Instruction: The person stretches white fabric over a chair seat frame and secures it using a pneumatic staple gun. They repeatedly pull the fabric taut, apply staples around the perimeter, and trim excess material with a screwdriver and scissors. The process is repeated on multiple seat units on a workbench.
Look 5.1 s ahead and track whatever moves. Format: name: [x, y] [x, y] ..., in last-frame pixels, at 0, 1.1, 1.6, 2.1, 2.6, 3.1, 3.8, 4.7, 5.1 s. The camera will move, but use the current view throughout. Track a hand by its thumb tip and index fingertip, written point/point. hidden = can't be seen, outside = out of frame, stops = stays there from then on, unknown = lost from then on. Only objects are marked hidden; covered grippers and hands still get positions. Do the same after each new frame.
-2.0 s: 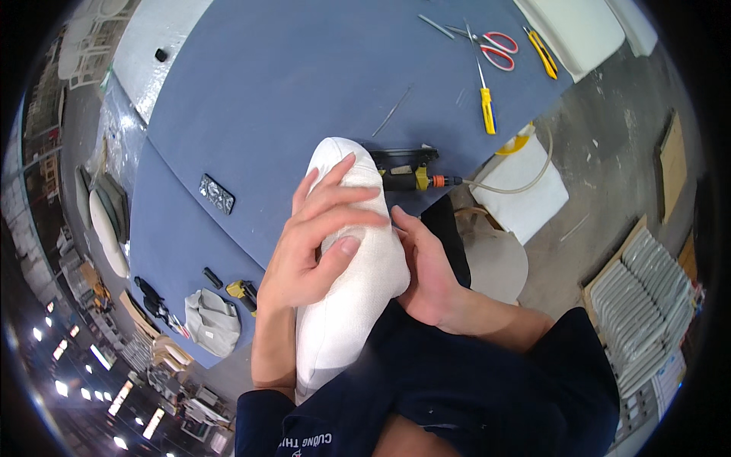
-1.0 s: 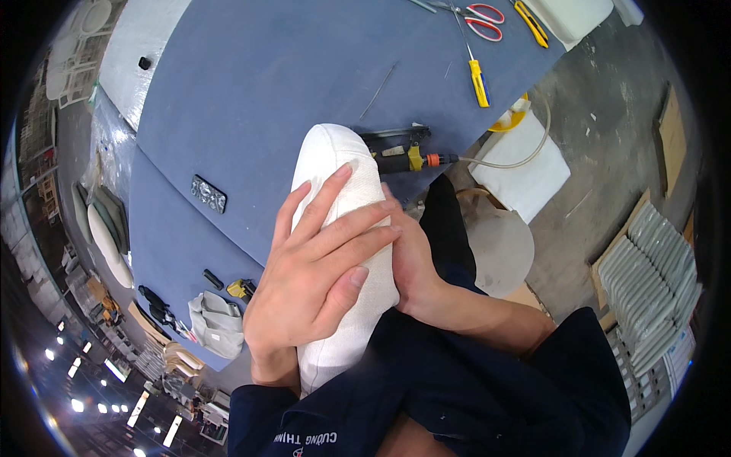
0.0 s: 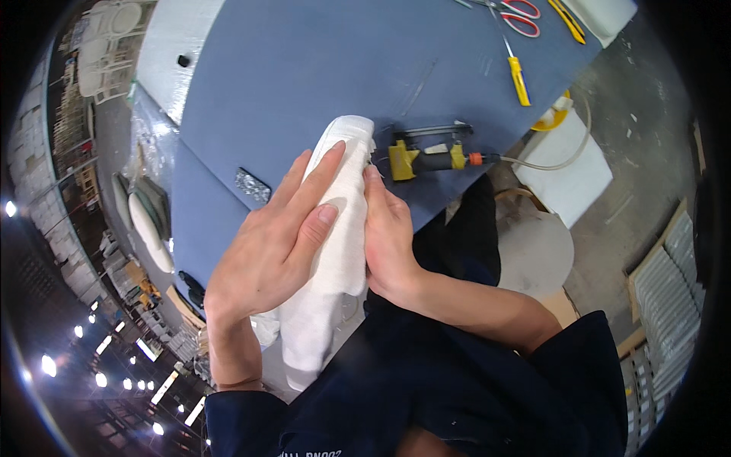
white upholstered chair seat: [337, 257] [273, 239] [265, 246] [260, 239] [257, 231] [256, 226] [258, 224] [265, 218] [263, 221]
yellow pneumatic staple gun: [428, 157] [420, 152] [318, 188] [305, 197] [303, 177] [293, 191] [298, 175] [298, 175] [298, 162]
left hand: [326, 203]/[333, 150] [250, 174]/[257, 124] [249, 175]/[257, 122] [244, 184]/[256, 126] [239, 182]/[247, 125] stops
right hand: [374, 165]/[334, 180] [419, 167]/[402, 133] [308, 204]/[298, 192] [295, 214]/[289, 200] [290, 196]/[283, 184] [287, 215]/[284, 199] [286, 193]/[280, 183] [290, 201]/[287, 186] [285, 182]/[279, 172]

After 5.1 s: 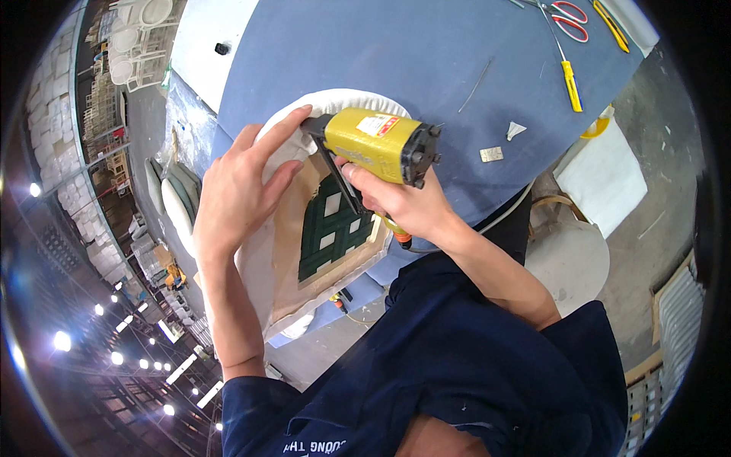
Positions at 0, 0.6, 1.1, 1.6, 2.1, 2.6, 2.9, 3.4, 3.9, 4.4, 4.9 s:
white upholstered chair seat: [318, 211] [315, 206] [316, 215] [321, 228] [389, 233] [399, 219] [412, 215] [346, 203] [392, 241] [421, 235] [388, 205]
yellow pneumatic staple gun: [371, 149] [371, 169] [367, 179] [471, 123] [512, 108] stops
left hand: [293, 166]/[304, 109] [291, 167]/[307, 109] [293, 171]/[314, 108] [299, 223]/[258, 136] [386, 302]/[329, 201] [431, 307]/[460, 235] [427, 312]/[469, 253] [381, 266]/[379, 199] [409, 260]/[349, 181] [367, 261]/[384, 246] [406, 284]/[401, 277]
right hand: [346, 171]/[338, 160] [350, 195]/[346, 180] [346, 210]/[344, 191] [461, 136]/[468, 109] [457, 191]/[407, 206] [489, 206]/[445, 187] [491, 212]/[441, 201] [423, 157]/[365, 159] [450, 163]/[405, 168] [505, 177]/[451, 169] [445, 167]/[445, 139]

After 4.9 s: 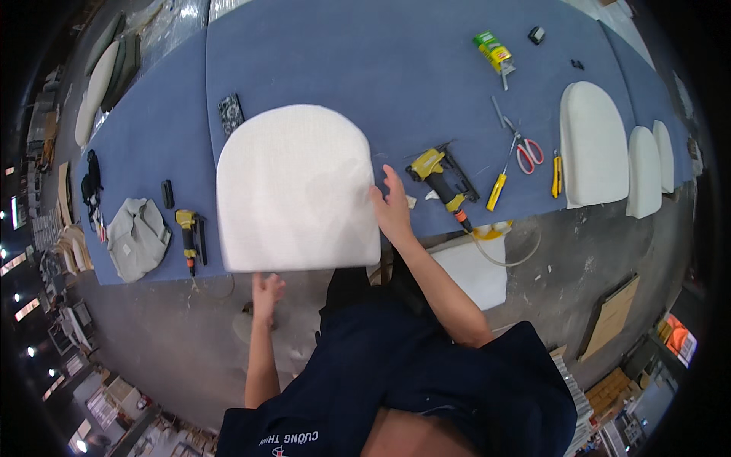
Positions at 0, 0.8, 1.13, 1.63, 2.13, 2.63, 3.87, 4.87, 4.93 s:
left hand: [269, 273]/[264, 265] [308, 160]/[313, 136] [297, 148]/[295, 123] [265, 130]/[264, 126] [262, 130]/[262, 131] [326, 127]/[331, 121] [325, 118]/[326, 119] [334, 143]/[342, 121] [346, 140]/[355, 122]
right hand: [370, 188]/[381, 169] [326, 118]/[342, 113] [337, 114]/[345, 110] [270, 125]/[274, 120] [289, 121]/[298, 113] [332, 131]/[338, 122] [336, 122]/[339, 122] [365, 156]/[383, 148] [364, 152]/[381, 145]

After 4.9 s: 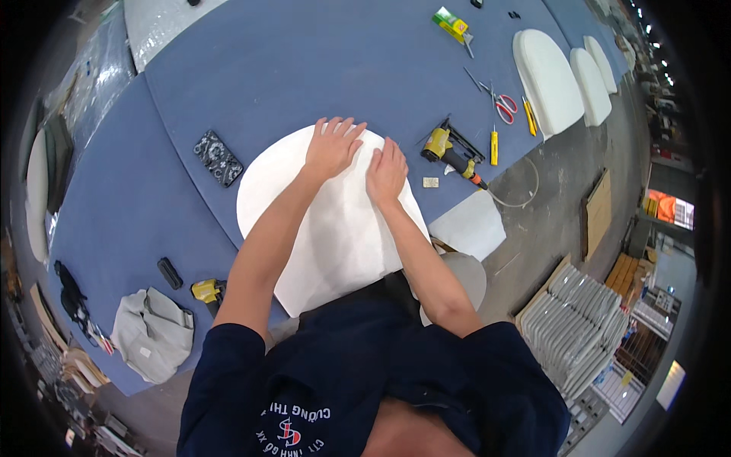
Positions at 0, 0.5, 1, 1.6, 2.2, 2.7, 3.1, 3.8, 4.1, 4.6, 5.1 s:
white upholstered chair seat: [333, 219] [332, 217] [332, 219] [326, 221] [329, 211] [326, 207] [325, 213] [359, 237] [368, 210] [389, 185] [422, 147]
yellow pneumatic staple gun: [453, 152] [453, 152] [453, 152] [453, 152] [453, 152] [453, 152] [453, 152] [453, 152] [453, 152] [442, 152] [494, 213]
left hand: [356, 146]/[358, 125] [367, 140]/[367, 138] [375, 138]/[377, 134] [319, 279]/[298, 262] [282, 207]/[256, 193] [408, 169]/[399, 145] [302, 229]/[279, 217] [307, 192]/[309, 165] [358, 168]/[304, 123] [382, 190]/[334, 123] [433, 181]/[398, 123]
right hand: [376, 152]/[388, 140] [376, 144]/[379, 147] [386, 140]/[387, 148] [248, 236]/[228, 213] [403, 200]/[418, 178] [427, 216]/[423, 210] [400, 174]/[396, 170] [395, 262]/[384, 233] [383, 247]/[366, 231] [443, 177]/[446, 147] [472, 215]/[457, 195]

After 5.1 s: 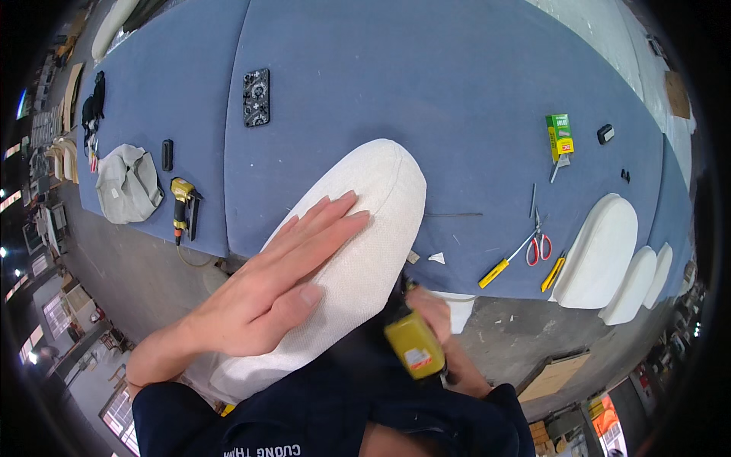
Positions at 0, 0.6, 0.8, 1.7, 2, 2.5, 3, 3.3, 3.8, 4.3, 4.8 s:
white upholstered chair seat: [337, 263] [306, 232] [283, 214] [245, 207] [241, 200] [251, 197] [250, 199] [253, 191] [257, 190] [261, 193] [305, 246]
yellow pneumatic staple gun: [413, 337] [357, 320] [328, 307] [315, 238] [293, 223] [297, 217] [303, 207] [304, 203] [327, 204] [315, 202] [438, 228]
left hand: [309, 302]/[346, 219] [302, 216]/[330, 167] [271, 197]/[303, 157] [224, 163]/[268, 116] [222, 165]/[267, 117] [227, 163]/[268, 114] [228, 164]/[272, 114] [227, 159]/[269, 113] [233, 164]/[275, 106] [232, 166]/[278, 115] [300, 314]/[292, 186]
right hand: [398, 319]/[401, 294] [340, 304]/[340, 274] [316, 291]/[313, 259] [284, 258]/[293, 204] [269, 250]/[283, 191] [277, 245]/[290, 200] [280, 233]/[286, 195] [280, 232]/[284, 198] [291, 224]/[290, 201] [292, 222]/[299, 196] [426, 237]/[444, 219]

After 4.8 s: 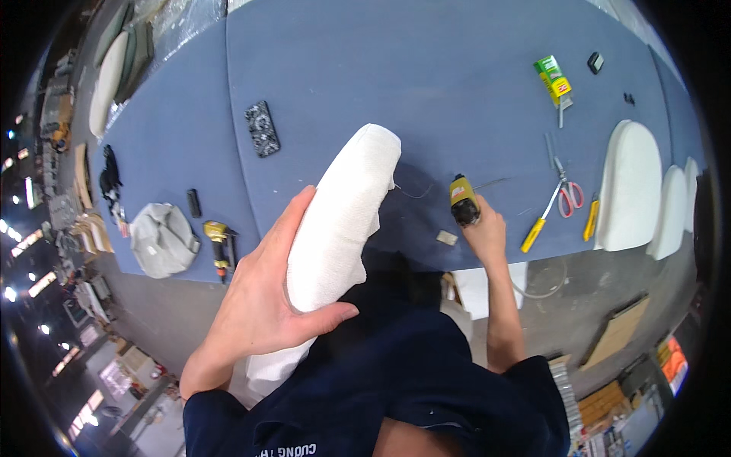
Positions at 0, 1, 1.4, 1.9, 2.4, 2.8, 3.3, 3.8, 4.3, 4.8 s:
white upholstered chair seat: [331, 240] [395, 253] [387, 292] [276, 368] [271, 332] [219, 255] [326, 235] [353, 244] [353, 263] [351, 275]
yellow pneumatic staple gun: [465, 203] [480, 222] stops
yellow-handled screwdriver: [539, 225] [539, 225] [539, 225] [539, 225] [539, 225] [539, 225] [550, 228] [567, 218] [501, 282] [425, 321]
left hand: [340, 306]/[308, 190] [401, 336]/[401, 232] [382, 375]/[387, 308] [285, 402]/[242, 376] [275, 363]/[224, 350] [166, 343]/[152, 328] [371, 315]/[381, 303] [292, 280]/[272, 274] [334, 298]/[315, 292] [385, 301]/[363, 290]
right hand: [456, 216]/[469, 193] [420, 271]/[437, 214] [415, 283]/[439, 220] [324, 344]/[276, 328] [383, 217]/[383, 170] [491, 207]/[503, 191] [539, 209]/[554, 208] [563, 210]/[571, 212] [509, 271]/[508, 261] [465, 323]/[447, 317]

